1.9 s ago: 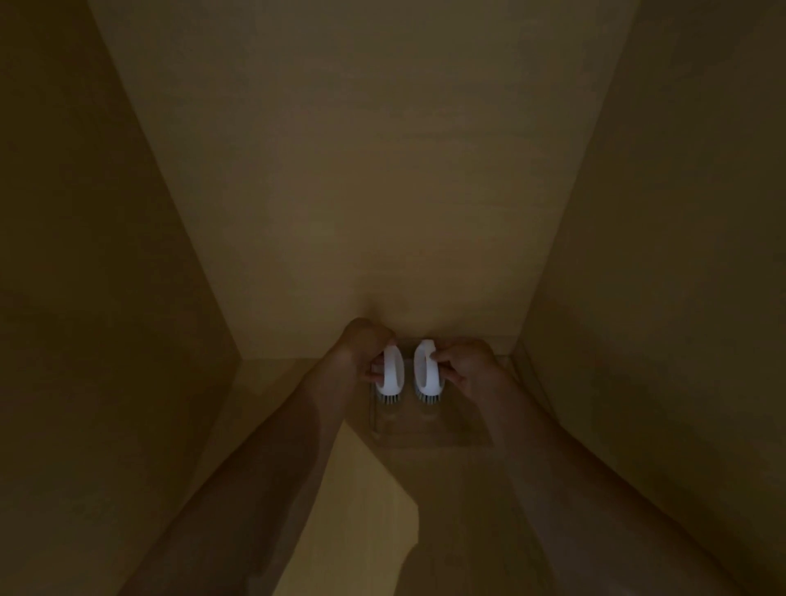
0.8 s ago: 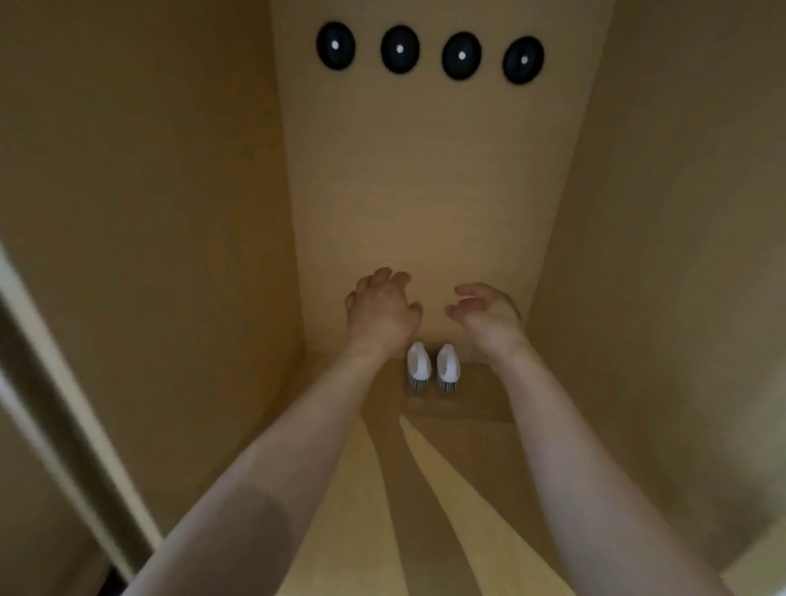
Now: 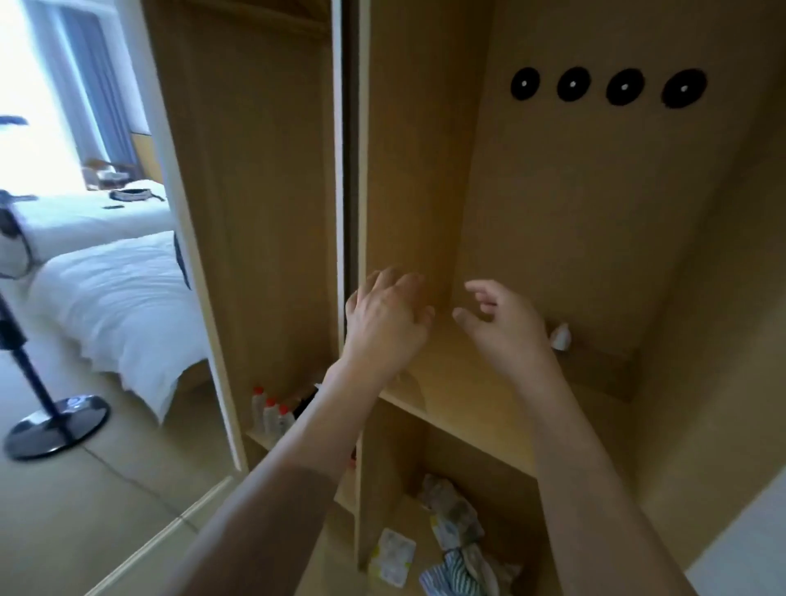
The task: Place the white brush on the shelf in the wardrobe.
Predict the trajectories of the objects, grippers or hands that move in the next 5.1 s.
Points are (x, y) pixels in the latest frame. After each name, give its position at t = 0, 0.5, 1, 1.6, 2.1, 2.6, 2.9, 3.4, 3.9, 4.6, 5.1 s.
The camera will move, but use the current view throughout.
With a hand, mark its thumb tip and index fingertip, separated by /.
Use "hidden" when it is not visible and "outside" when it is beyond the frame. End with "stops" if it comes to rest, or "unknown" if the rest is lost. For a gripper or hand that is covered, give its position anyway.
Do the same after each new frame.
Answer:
left hand: (430, 306)/(426, 272) outside outside outside outside outside outside outside outside outside outside
right hand: (453, 305)/(464, 278) (25, 365)/(58, 320) outside outside outside outside outside outside outside outside outside

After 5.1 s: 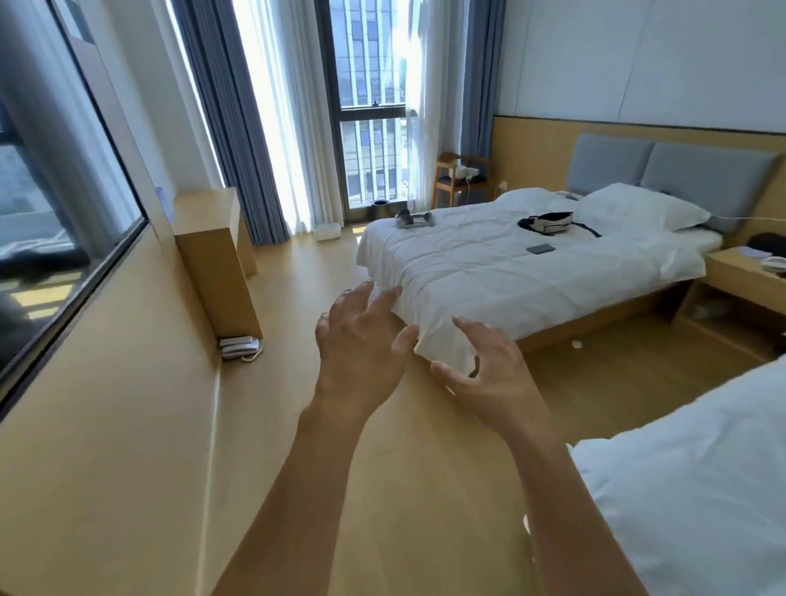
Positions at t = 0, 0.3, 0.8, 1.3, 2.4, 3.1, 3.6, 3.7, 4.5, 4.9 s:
left hand: (413, 321)/(398, 280) (477, 270)/(468, 238) (521, 225)/(524, 201) (569, 194)/(572, 175) (688, 176)/(697, 163) (769, 168)/(774, 153) outside outside outside outside
right hand: (435, 359)/(455, 312) (499, 296)/(523, 268) (543, 242)/(573, 227) (583, 208)/(608, 195) (693, 184)/(722, 172) (782, 174)/outside outside outside outside outside

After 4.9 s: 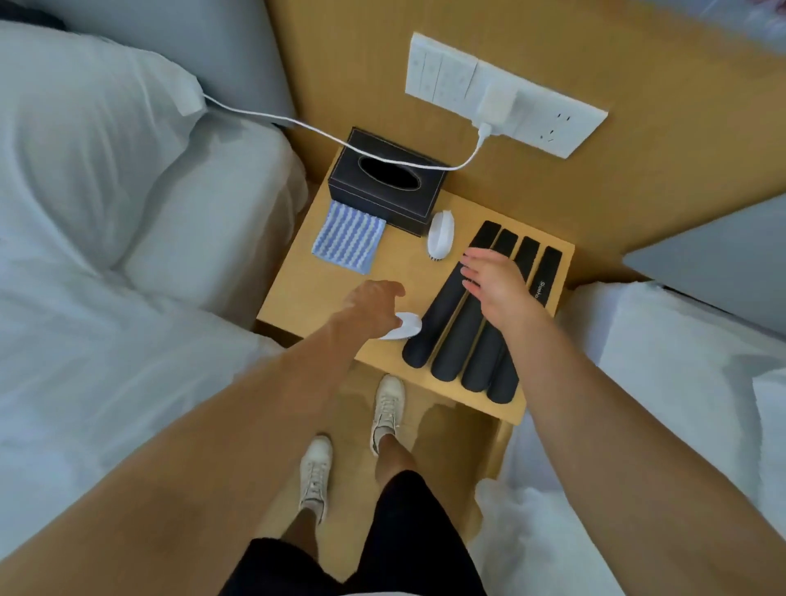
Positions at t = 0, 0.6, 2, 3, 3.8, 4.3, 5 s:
white scrub brush: (400, 326) (404, 322) outside hidden hidden hidden hidden
white scrub brush: (441, 235) (440, 234) outside hidden hidden hidden hidden
left hand: (398, 317)/(400, 288) (393, 316)/(397, 304) outside unknown
right hand: (468, 266)/(465, 255) (436, 233)/(442, 228) outside unknown

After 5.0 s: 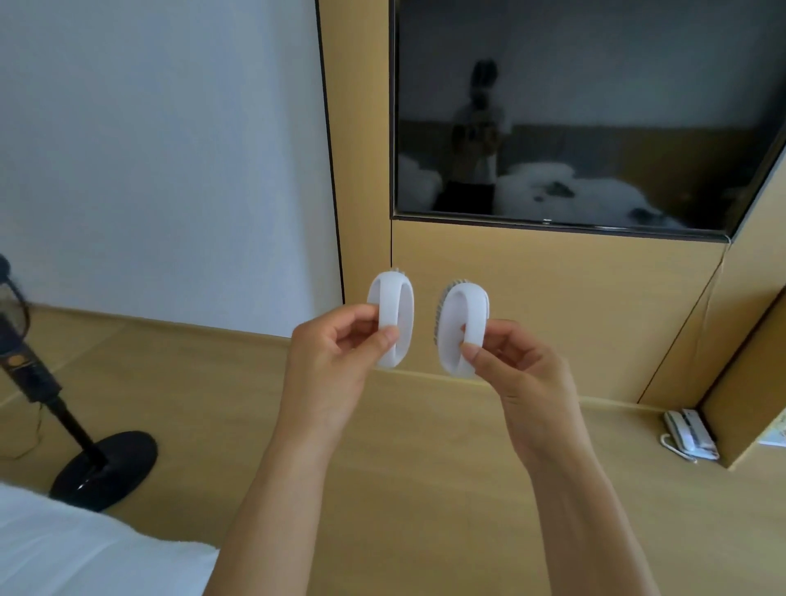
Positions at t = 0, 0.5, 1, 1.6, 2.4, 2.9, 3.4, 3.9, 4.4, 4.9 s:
white scrub brush: (391, 318) (347, 226) (301, 188) (254, 159) (146, 149) (94, 156) (46, 150) outside outside outside
white scrub brush: (462, 328) (386, 235) (327, 193) (268, 160) (163, 153) (109, 157) (60, 150) outside outside outside
left hand: (395, 330)/(397, 315) (351, 231)/(351, 223) (303, 193)/(303, 187) (256, 162)/(255, 158) (150, 151)/(148, 146) (98, 159)/(94, 154) (50, 152)/(46, 148) outside outside outside
right hand: (467, 347)/(467, 331) (390, 245)/(389, 235) (329, 200)/(329, 193) (273, 165)/(270, 158) (168, 157)/(165, 151) (114, 161)/(110, 155) (64, 152)/(60, 147) outside outside outside

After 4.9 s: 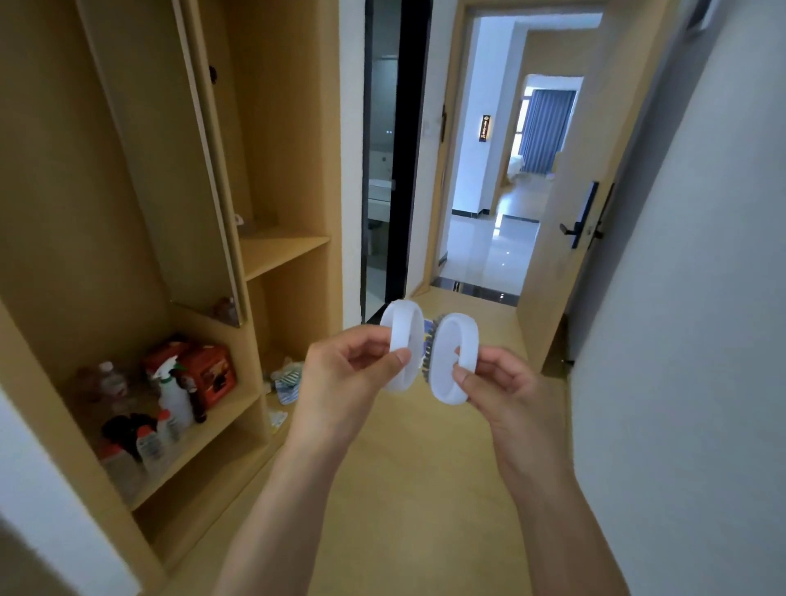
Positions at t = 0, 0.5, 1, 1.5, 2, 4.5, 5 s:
white scrub brush: (402, 344) (392, 242) (354, 214) (330, 188) (302, 187) hidden hidden
white scrub brush: (452, 358) (420, 243) (373, 213) (348, 185) (317, 181) hidden hidden
left hand: (406, 354)/(409, 338) (394, 241)/(394, 232) (355, 209)/(354, 203) (336, 184)/(333, 178) (308, 181)/(303, 178) unknown
right hand: (455, 371)/(460, 349) (422, 252)/(425, 238) (375, 219)/(376, 210) (349, 190)/(348, 183) (317, 186)/(316, 179) unknown

